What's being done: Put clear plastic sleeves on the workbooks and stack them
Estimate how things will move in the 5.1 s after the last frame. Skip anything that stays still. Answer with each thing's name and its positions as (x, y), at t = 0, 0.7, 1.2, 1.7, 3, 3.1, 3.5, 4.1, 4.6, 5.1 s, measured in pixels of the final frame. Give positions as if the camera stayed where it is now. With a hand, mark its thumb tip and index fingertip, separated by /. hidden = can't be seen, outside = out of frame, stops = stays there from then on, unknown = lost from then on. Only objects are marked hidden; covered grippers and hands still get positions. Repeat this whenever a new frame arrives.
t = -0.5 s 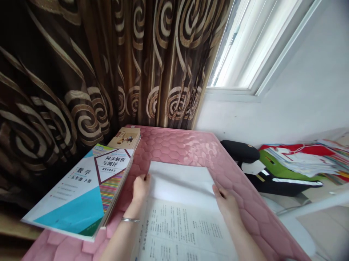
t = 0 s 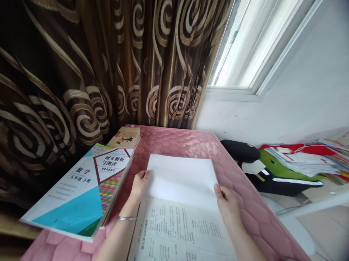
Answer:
left hand: (149, 170)/(148, 180) (148, 175)/(148, 181) (147, 175)/(148, 184) (147, 176)/(149, 182) (148, 171)/(148, 176) (148, 169)/(147, 172) (164, 178)/(164, 170) (165, 182)/(162, 170) (178, 171)/(172, 160) (173, 171)/(169, 160)
right hand: (214, 185)/(216, 195) (212, 186)/(213, 194) (214, 186)/(213, 194) (214, 187)/(213, 194) (210, 181)/(210, 184) (210, 179)/(211, 178) (208, 178)/(208, 175) (187, 186)/(187, 176) (188, 185)/(190, 176) (179, 167)/(183, 161)

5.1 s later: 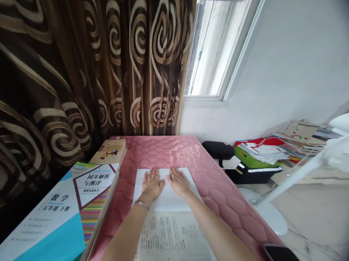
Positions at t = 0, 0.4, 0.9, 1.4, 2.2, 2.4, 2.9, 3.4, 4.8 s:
left hand: (161, 180)/(156, 169) (145, 180)/(141, 172) (166, 182)/(163, 171) (146, 184)/(138, 176) (140, 197)/(138, 187) (140, 197)/(138, 187) (140, 198)/(138, 188) (140, 197)/(137, 187) (195, 195)/(190, 183)
right hand: (166, 175)/(170, 168) (177, 175)/(182, 168) (163, 176)/(165, 170) (176, 175)/(183, 169) (137, 169)/(148, 160) (138, 168)/(148, 160) (137, 171)/(146, 162) (159, 184)/(163, 174) (188, 173)/(193, 170)

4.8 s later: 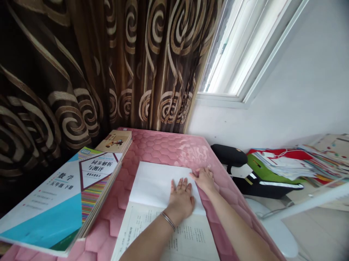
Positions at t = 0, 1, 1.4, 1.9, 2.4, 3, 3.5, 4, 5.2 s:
white and tan Chinese workbook with clear plastic sleeve: (165, 210) (165, 210) (165, 210) (164, 211) (165, 213) (180, 206) (178, 204) (154, 200) (154, 200)
left hand: (195, 196)/(191, 183) (190, 195)/(185, 181) (142, 190)/(140, 178) unknown
right hand: (191, 174)/(197, 171) (187, 180)/(185, 172) (187, 181)/(186, 173) (161, 174)/(163, 164) (180, 173)/(181, 169) (214, 196)/(225, 205) unknown

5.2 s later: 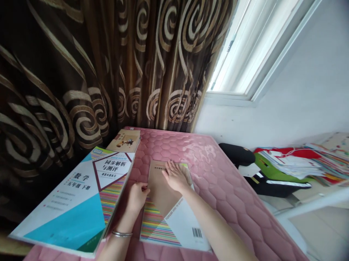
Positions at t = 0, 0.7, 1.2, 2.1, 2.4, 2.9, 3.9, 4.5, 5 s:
white and tan Chinese workbook with clear plastic sleeve: (172, 200) (172, 200) (172, 200) (172, 200) (172, 200) (172, 200) (181, 206) (181, 205) (182, 203)
left hand: (148, 190)/(150, 185) (148, 189)/(149, 184) (148, 188)/(149, 184) (151, 189)/(149, 184) (151, 189)/(150, 185) (150, 193)/(145, 194) (207, 214)/(202, 198) (168, 195)/(159, 180) (186, 178)/(178, 167)
right hand: (163, 171)/(166, 163) (137, 230)/(144, 201) (181, 250)/(185, 221) (172, 177)/(174, 167) (160, 179)/(158, 169) (177, 197)/(178, 185) (201, 181)/(193, 183) (199, 188)/(198, 192) (200, 186)/(198, 190)

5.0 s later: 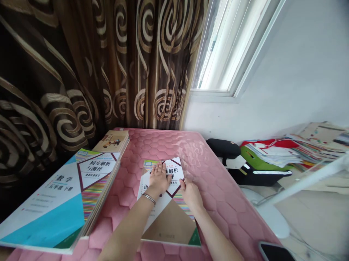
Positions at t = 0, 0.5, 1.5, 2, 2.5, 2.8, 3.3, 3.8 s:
white and tan Chinese workbook with clear plastic sleeve: (166, 197) (164, 197) (164, 196) (164, 196) (164, 196) (164, 196) (166, 183) (166, 175)
left hand: (170, 174)/(164, 163) (160, 173)/(156, 164) (154, 185)/(152, 172) (156, 220)/(157, 200) (145, 218)/(147, 198) (138, 202)/(144, 197) (141, 183)/(144, 180) (144, 179)/(146, 176)
right hand: (182, 179)/(182, 184) (181, 179)/(183, 178) (167, 168)/(174, 161) (159, 180)/(165, 170) (179, 218)/(180, 199) (186, 194)/(187, 189) (185, 180)/(185, 174) (185, 175)/(185, 170)

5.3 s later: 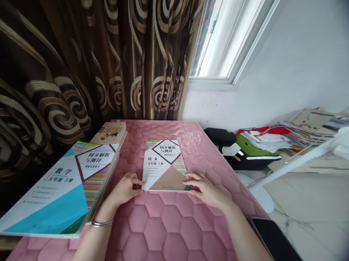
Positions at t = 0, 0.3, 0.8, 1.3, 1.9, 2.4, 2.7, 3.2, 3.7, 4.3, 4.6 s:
left hand: (142, 191)/(145, 186) (142, 190)/(145, 185) (148, 192)/(149, 182) (158, 191)/(158, 184) (145, 188)/(148, 181) (143, 182)/(139, 173) (140, 181)/(138, 174) (144, 183)/(141, 178) (139, 174)/(144, 167) (138, 183)/(140, 171) (136, 178)/(139, 170)
right hand: (191, 190)/(182, 184) (193, 189)/(183, 183) (185, 192)/(181, 184) (168, 190)/(170, 181) (189, 192)/(183, 182) (182, 160)/(183, 161) (176, 156)/(181, 160) (183, 158)/(187, 153) (194, 165)/(194, 162) (197, 172)/(194, 169) (197, 173)/(193, 169)

